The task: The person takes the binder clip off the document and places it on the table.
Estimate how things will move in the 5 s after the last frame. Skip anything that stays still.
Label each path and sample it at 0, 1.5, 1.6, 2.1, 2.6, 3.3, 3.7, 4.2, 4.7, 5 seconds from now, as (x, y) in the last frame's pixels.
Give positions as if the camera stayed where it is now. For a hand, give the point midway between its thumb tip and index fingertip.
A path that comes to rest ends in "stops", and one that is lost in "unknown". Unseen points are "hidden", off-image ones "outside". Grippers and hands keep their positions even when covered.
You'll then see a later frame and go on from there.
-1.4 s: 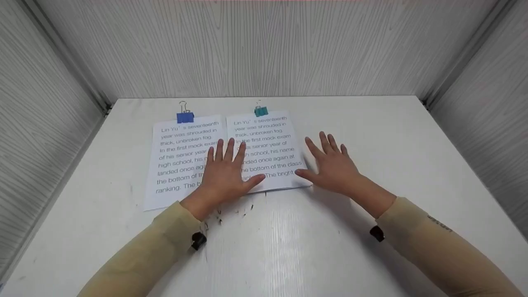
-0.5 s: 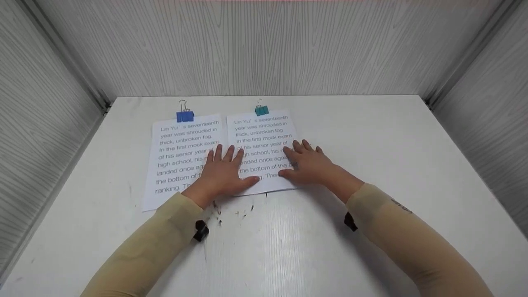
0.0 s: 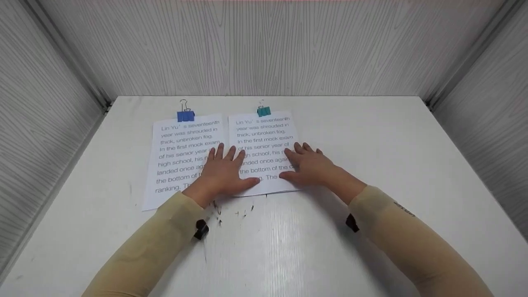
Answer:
stack of printed white pages: (266, 153) hidden (281, 177) (286, 187) (289, 193) stops
teal binder clip: (264, 111) hidden (282, 129) (287, 137) (289, 142) stops

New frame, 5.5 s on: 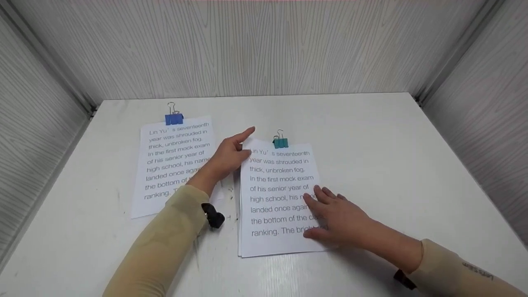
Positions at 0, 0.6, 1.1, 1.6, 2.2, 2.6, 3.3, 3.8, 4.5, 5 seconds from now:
stack of printed white pages: (281, 195) (282, 195) (285, 195) (290, 199) (295, 203) (298, 203) (298, 204) (298, 204) stops
teal binder clip: (280, 142) (282, 140) (286, 135) (296, 138) (304, 140) (306, 140) (310, 131) (356, 126) (395, 148) (399, 156)
left hand: (251, 136) (257, 147) (260, 145) (266, 147) (271, 150) (274, 150) (274, 150) (272, 151) stops
right hand: (302, 210) (301, 210) (313, 173) (315, 118) (304, 118) (299, 123) (306, 114) (353, 111) (391, 134) (396, 141)

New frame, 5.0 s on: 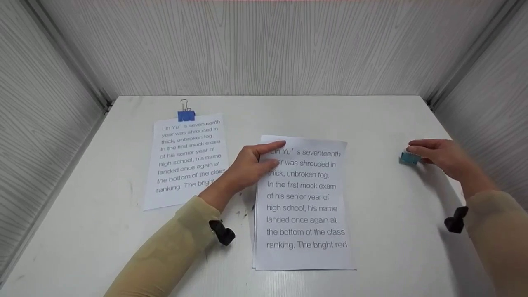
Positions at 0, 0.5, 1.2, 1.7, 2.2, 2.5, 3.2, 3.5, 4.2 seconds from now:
stack of printed white pages: (303, 200) (305, 201) (305, 199) (304, 198) (301, 197) (301, 197) (300, 197) (303, 192) (327, 174)
left hand: (278, 148) (281, 150) (281, 149) (280, 148) (275, 146) (280, 166) (281, 207) (282, 204) (308, 183)
right hand: (406, 143) (407, 145) (406, 137) (366, 145) (337, 172) (329, 187) (322, 217) unknown

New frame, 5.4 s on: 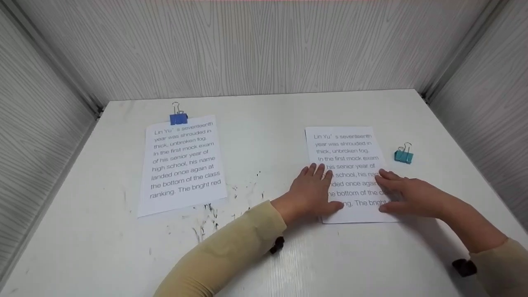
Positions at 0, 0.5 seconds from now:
left hand: (333, 183) (325, 175)

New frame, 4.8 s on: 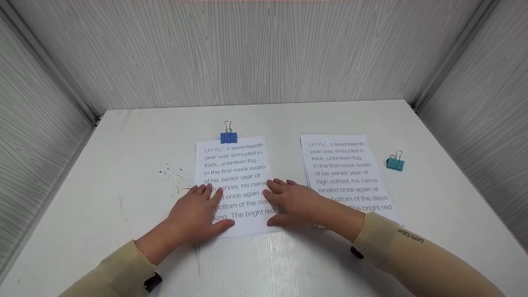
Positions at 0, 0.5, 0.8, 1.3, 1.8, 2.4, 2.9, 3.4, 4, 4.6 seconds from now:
stack of printed white pages: (233, 186) (246, 194) (251, 198) (256, 204) (256, 204) (256, 204) (256, 204) (255, 203) (255, 203) hidden
blue binder clip: (229, 137) (241, 143) (245, 145) (248, 150) (249, 150) (249, 150) (249, 150) (250, 149) (250, 148) hidden
left hand: (224, 201) (236, 210) (242, 216) (246, 222) (232, 189) (224, 153) (225, 153) (222, 144) (230, 155) unknown
right hand: (262, 203) (275, 214) (281, 219) (286, 226) stops

